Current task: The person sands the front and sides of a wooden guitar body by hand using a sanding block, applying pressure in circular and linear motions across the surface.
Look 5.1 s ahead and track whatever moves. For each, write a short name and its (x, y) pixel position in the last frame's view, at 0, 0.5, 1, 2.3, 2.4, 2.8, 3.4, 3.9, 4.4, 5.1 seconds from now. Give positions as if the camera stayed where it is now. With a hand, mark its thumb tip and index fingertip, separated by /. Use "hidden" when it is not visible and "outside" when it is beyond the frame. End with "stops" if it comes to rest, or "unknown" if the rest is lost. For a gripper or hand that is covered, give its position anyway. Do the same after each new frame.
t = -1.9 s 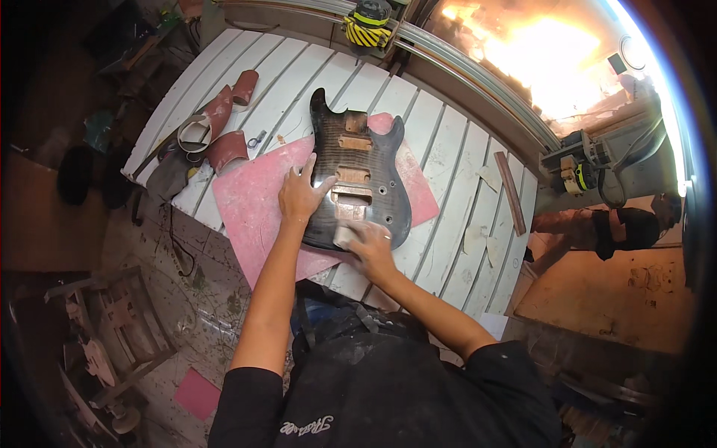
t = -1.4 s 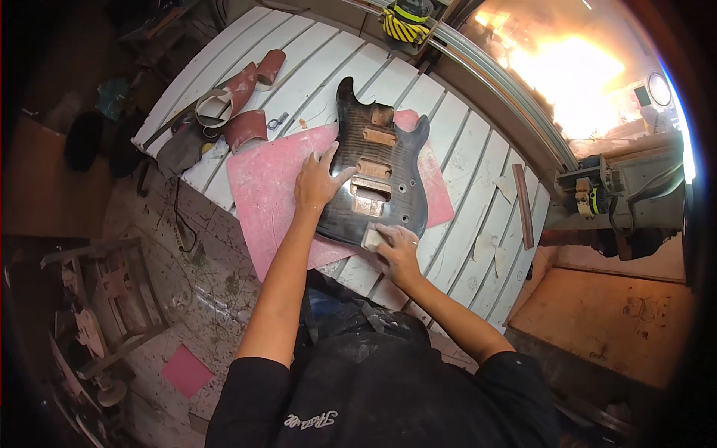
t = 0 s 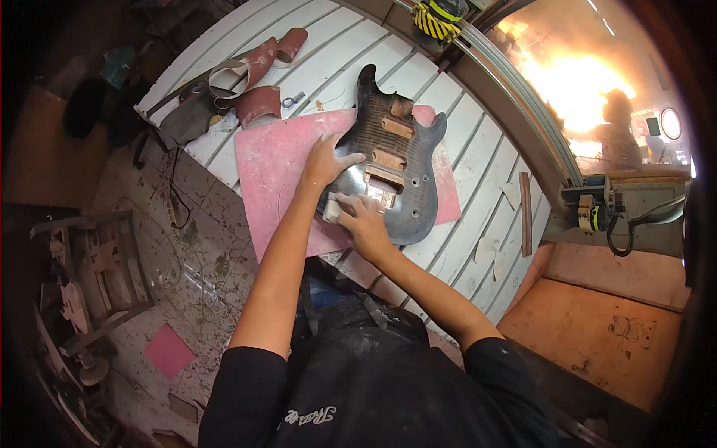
pale sanding block: (334, 211) (346, 220) (352, 218) (378, 225) (359, 214) (363, 217) (382, 232) (388, 232) (378, 227) (372, 220)
right hand: (348, 231)/(342, 224) (352, 237)/(346, 228) (356, 235)/(350, 225) (378, 240)/(375, 231) (370, 235)/(368, 227) (373, 237)/(371, 229) (379, 247)/(379, 240) (385, 249)/(384, 241) (373, 244)/(374, 235) (376, 234)/(377, 227)

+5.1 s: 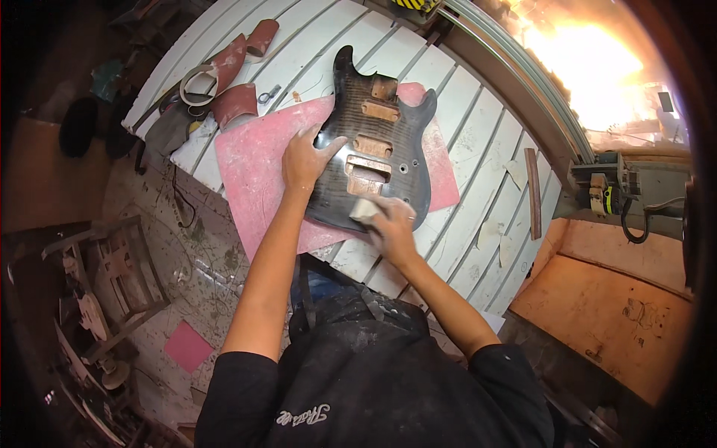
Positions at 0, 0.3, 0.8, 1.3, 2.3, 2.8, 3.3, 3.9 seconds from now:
pale sanding block: (364, 211) (394, 198) (386, 207) (381, 212) (346, 204) (326, 197) (444, 188) (459, 225)
left hand: (344, 140)/(320, 126) (345, 140)/(321, 124) (344, 140)/(319, 125) (343, 139)/(319, 125) (347, 138)/(322, 126) (347, 139)/(326, 125) (338, 159)/(312, 135) (438, 250)/(434, 201)
right hand: (370, 225)/(370, 218) (392, 217)/(393, 210) (389, 212)/(390, 208) (383, 221)/(384, 215) (353, 224)/(351, 216) (333, 217)/(333, 210) (434, 198)/(439, 194) (450, 230)/(456, 228)

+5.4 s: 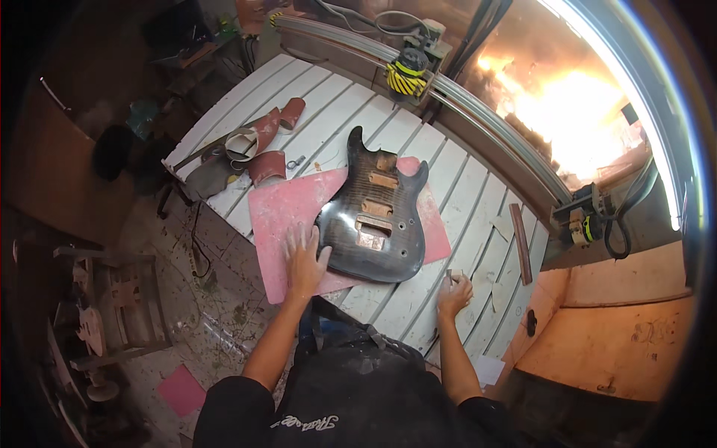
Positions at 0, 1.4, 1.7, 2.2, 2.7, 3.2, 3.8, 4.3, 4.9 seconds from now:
pale sanding block: (456, 276) (379, 314) (361, 256) (340, 212) (329, 245) (339, 226) (341, 258) (345, 256) (358, 216)
small grey sandpaper sheet: hidden (372, 292) (358, 254) hidden hidden hidden hidden hidden hidden
left hand: (332, 252)/(313, 227) (358, 297)/(358, 280) (346, 278)/(324, 249) (355, 284)/(320, 244) (349, 279)/(316, 249) (352, 285)/(313, 246) (351, 281)/(320, 245) stops
right hand: (447, 280)/(456, 278) (390, 280)/(365, 281) (358, 268)/(361, 257) (341, 232)/(338, 223) (331, 257)/(324, 246) (340, 242)/(333, 230) (343, 268)/(336, 256) (346, 266)/(338, 254) (352, 241)/(348, 230)

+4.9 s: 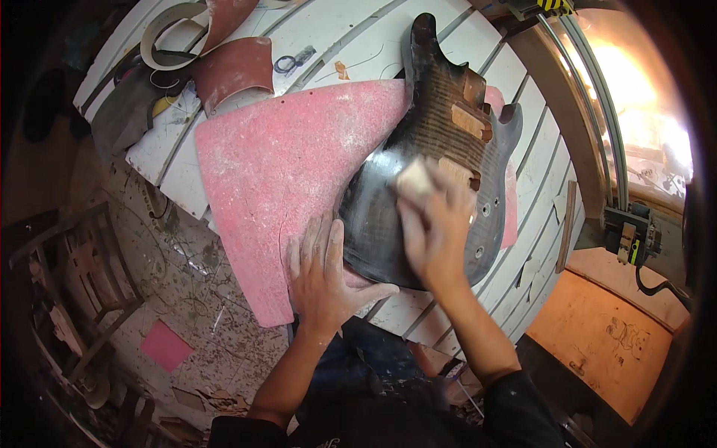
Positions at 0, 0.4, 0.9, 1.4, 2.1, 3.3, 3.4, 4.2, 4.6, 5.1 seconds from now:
pale sanding block: (414, 179) (423, 168) (407, 209) (398, 251) (434, 128) (452, 124) (448, 124) (433, 88) (427, 97) (462, 230)
left hand: (391, 287)/(335, 221) (394, 288)/(336, 222) (393, 287)/(333, 223) (392, 287)/(334, 224) (395, 286)/(336, 222) (378, 269)/(334, 222) (374, 267)/(333, 223) (376, 266)/(341, 223) (374, 267)/(339, 222) (351, 252)/(325, 212)
right hand: (399, 223)/(396, 207) (406, 212)/(408, 196) (401, 233)/(402, 217) (397, 261)/(395, 253) (422, 161)/(425, 148) (437, 162)/(440, 145) (435, 161)/(437, 146) (431, 125)/(427, 112) (425, 135)/(419, 119) (443, 241)/(449, 229)

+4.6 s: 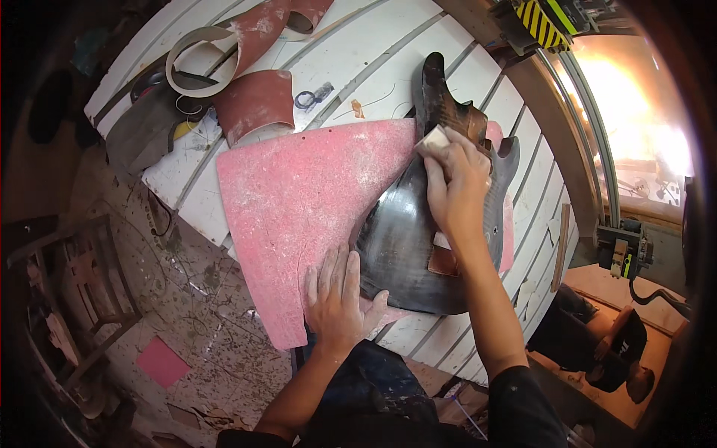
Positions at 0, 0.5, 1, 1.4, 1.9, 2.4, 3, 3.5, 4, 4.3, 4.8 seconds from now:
dark wooden guitar body: (444, 206) (444, 206) (444, 206) (459, 199) (428, 203) (433, 209) stops
pale sanding block: (434, 142) (461, 257) (497, 293) (515, 243) (437, 297) (474, 316) (464, 309) (475, 309) stops
small grey sandpaper sheet: hidden hidden hidden hidden hidden (465, 284) (461, 273) (486, 280) (393, 214) (335, 227) (366, 184)
pink foam mat: (352, 214) (352, 214) (352, 214) (369, 207) (353, 189) (350, 195) stops
left hand: (381, 293)/(349, 252) (360, 279)/(335, 242) (426, 278)/(392, 235) (415, 288)/(398, 244) (397, 227)/(350, 178) (393, 242)/(375, 189) (281, 228)/(249, 202) (297, 243)/(260, 213) (318, 235)/(308, 202) (298, 239)/(316, 203) (284, 269)/(303, 201)
right hand: (428, 172)/(424, 157) (444, 267)/(449, 256) (483, 287)/(487, 278) (497, 231)/(496, 220) (431, 280)/(425, 272) (475, 284)/(461, 278) (478, 266)/(475, 272) (500, 253)/(486, 250) (390, 222)/(389, 204) (349, 246)/(338, 218) (362, 221)/(352, 196)

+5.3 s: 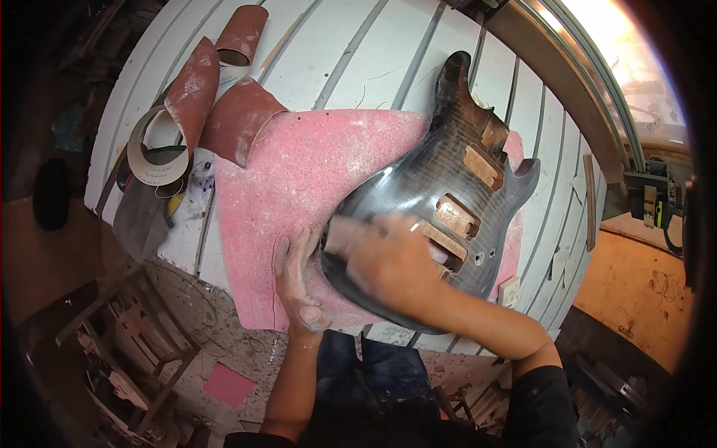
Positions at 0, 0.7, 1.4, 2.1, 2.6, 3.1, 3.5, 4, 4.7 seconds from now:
small grey sandpaper sheet: (342, 236) (359, 202) (419, 252) (367, 221) (351, 250) (344, 257) (340, 271) (357, 220) (348, 240)
left hand: (303, 320)/(300, 231) (327, 306)/(305, 233) (327, 233)/(320, 226) (328, 251)/(330, 243) (304, 265)/(326, 246) stops
right hand: (353, 251)/(340, 226) (372, 218)/(360, 208) (434, 256)/(403, 218) (385, 253)/(362, 225) (373, 257)/(350, 239) (362, 278)/(342, 257) (364, 277)/(341, 262) (372, 255)/(347, 232) (368, 261)/(347, 243)

